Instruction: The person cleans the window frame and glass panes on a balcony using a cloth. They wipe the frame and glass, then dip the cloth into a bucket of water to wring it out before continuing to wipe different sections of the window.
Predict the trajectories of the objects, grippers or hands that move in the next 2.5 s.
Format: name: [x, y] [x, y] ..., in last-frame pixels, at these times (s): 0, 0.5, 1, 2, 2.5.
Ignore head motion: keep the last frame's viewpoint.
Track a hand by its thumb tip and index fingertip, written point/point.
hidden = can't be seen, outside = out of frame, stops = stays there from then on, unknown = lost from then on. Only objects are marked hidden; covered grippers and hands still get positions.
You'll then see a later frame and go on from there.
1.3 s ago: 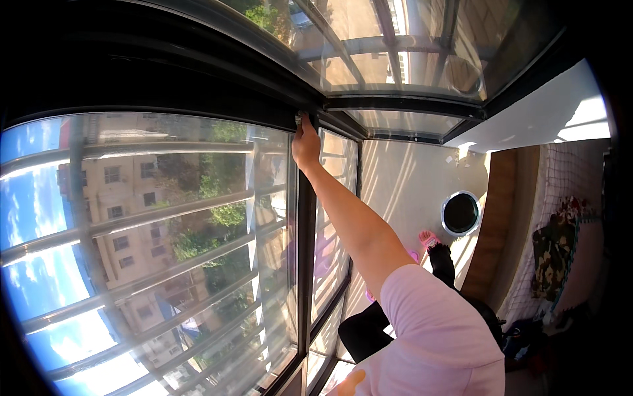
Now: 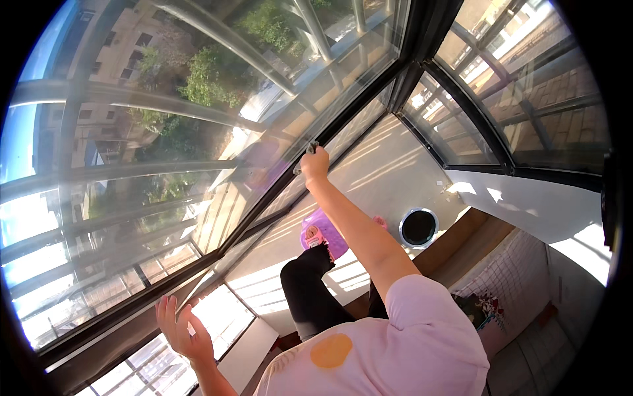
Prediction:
grey cleaning cloth: [308, 153] [250, 222] [232, 249] [352, 119] [392, 83]
left hand: [183, 312]/[186, 308] [233, 360]/[230, 357] [263, 369]/[258, 365] [262, 329]/[263, 325] [277, 319]/[280, 315]
right hand: [305, 156]/[304, 149] [248, 219]/[252, 215] [231, 248]/[230, 242] [354, 108]/[355, 106] [396, 67]/[397, 66]

